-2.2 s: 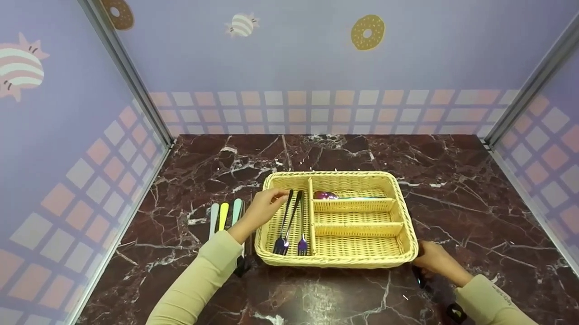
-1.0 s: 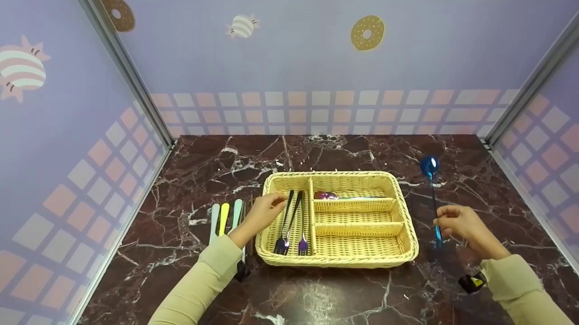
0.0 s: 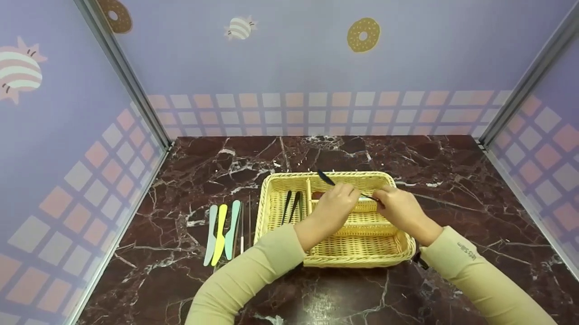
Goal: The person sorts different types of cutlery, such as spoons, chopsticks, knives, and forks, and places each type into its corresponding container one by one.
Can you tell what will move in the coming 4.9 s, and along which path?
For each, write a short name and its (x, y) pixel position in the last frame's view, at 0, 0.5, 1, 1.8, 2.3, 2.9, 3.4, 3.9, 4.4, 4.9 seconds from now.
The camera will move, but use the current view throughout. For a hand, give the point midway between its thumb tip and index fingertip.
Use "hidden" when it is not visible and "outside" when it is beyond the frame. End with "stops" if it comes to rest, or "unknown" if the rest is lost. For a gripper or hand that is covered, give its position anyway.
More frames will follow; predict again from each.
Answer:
blue metallic long spoon: (353, 190) (343, 195) (342, 190) (351, 188) (350, 196) (347, 200) stops
left hand: (347, 193) (348, 199) (345, 189) (350, 183) (350, 190) (347, 190) (242, 192) (204, 223) stops
right hand: (378, 200) (368, 202) (376, 187) (392, 189) (391, 191) (392, 192) (396, 200) (404, 204) stops

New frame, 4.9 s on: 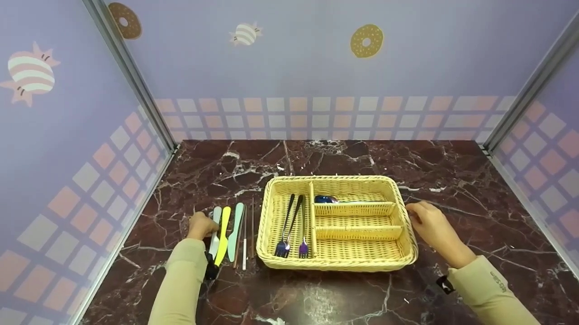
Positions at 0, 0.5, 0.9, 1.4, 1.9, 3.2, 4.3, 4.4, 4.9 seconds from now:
gray-blue plastic knife: (214, 236) (215, 230) (210, 212) (275, 185) (325, 200) (354, 216) (353, 226) stops
left hand: (209, 224) (212, 223) (213, 206) (276, 180) (334, 195) (256, 189) (218, 205) (212, 213) (216, 225)
right hand: (406, 209) (405, 209) (400, 207) (372, 196) (351, 198) (367, 210) (371, 199) (371, 195) (379, 182)

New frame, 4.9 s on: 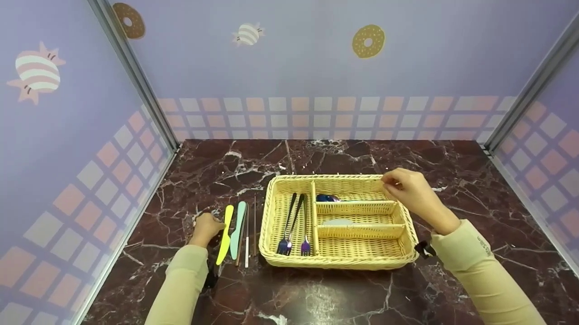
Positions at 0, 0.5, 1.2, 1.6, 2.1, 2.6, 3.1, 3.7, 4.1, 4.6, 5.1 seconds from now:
yellow plastic knife: (225, 235) (226, 232) (223, 229) (217, 220) (240, 187) (298, 191) (321, 197) (343, 193) (355, 207) (357, 213) (356, 219)
left hand: (219, 223) (223, 223) (223, 223) (216, 215) (244, 181) (306, 182) (327, 193) (300, 180) (247, 193) (222, 208) (218, 216)
right hand: (380, 181) (379, 185) (379, 187) (376, 188) (367, 191) (351, 188) (342, 196) (363, 190) (376, 204) stops

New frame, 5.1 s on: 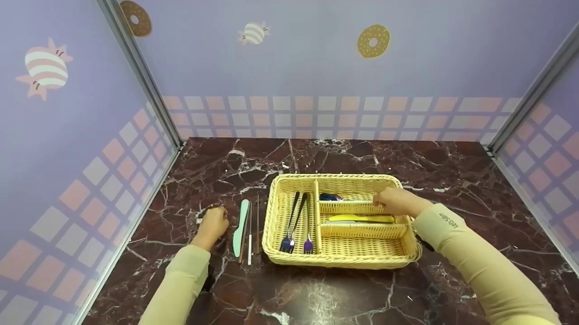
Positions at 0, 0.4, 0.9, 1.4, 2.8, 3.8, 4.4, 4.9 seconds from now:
mint green plastic knife: (241, 228) (241, 228) (242, 227) (239, 224) (239, 196) (326, 196) (335, 195) (358, 209)
left hand: (222, 213) (229, 214) (236, 213) (235, 218) (237, 192) (318, 194) (312, 184) (265, 182)
right hand: (377, 201) (366, 193) (349, 203) (351, 203) (350, 206) (335, 193) (345, 192) (379, 204)

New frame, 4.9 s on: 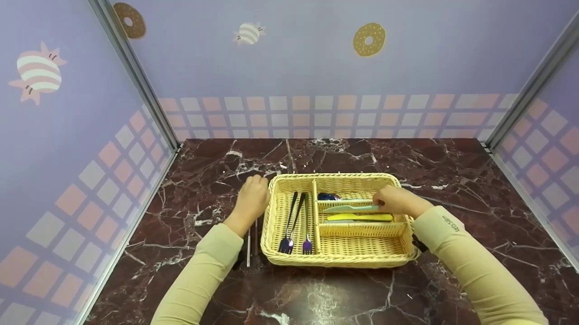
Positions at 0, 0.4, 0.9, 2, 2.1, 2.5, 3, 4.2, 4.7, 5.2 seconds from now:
brown-handled metal chopstick: (243, 234) (243, 234) (243, 234) (243, 234) (242, 233) (241, 233) (233, 227) (290, 174) (325, 183) (333, 190)
left hand: (263, 183) (257, 187) (250, 192) (235, 240) (235, 240) (235, 240) (227, 234) (270, 178) (306, 185) (315, 189)
right hand: (377, 203) (377, 202) (376, 198) (362, 200) (362, 201) (361, 202) (361, 204) (341, 186) (336, 179) (341, 186)

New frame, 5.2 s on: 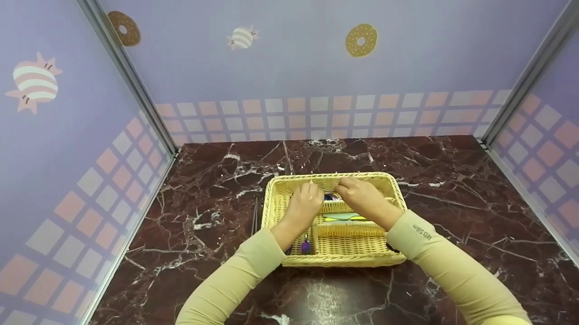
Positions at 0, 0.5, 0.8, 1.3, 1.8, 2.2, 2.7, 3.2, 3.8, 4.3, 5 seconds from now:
brown-handled metal chopstick: (329, 190) (338, 199) (353, 221) (355, 241) (355, 251) hidden hidden hidden hidden hidden hidden
white-handled metal chopstick: (244, 239) (244, 239) (244, 239) (244, 239) (244, 239) (244, 239) (244, 239) (246, 232) (243, 231) (233, 215) (275, 165)
left hand: (312, 189) (306, 185) (281, 189) (271, 195) (269, 196) (258, 197) (245, 229) (244, 244) (242, 243) (232, 221) (263, 185)
right hand: (337, 186) (351, 199) (371, 219) (370, 229) (368, 238) (360, 233) (351, 211) (353, 211) (353, 211) (351, 211) (333, 189)

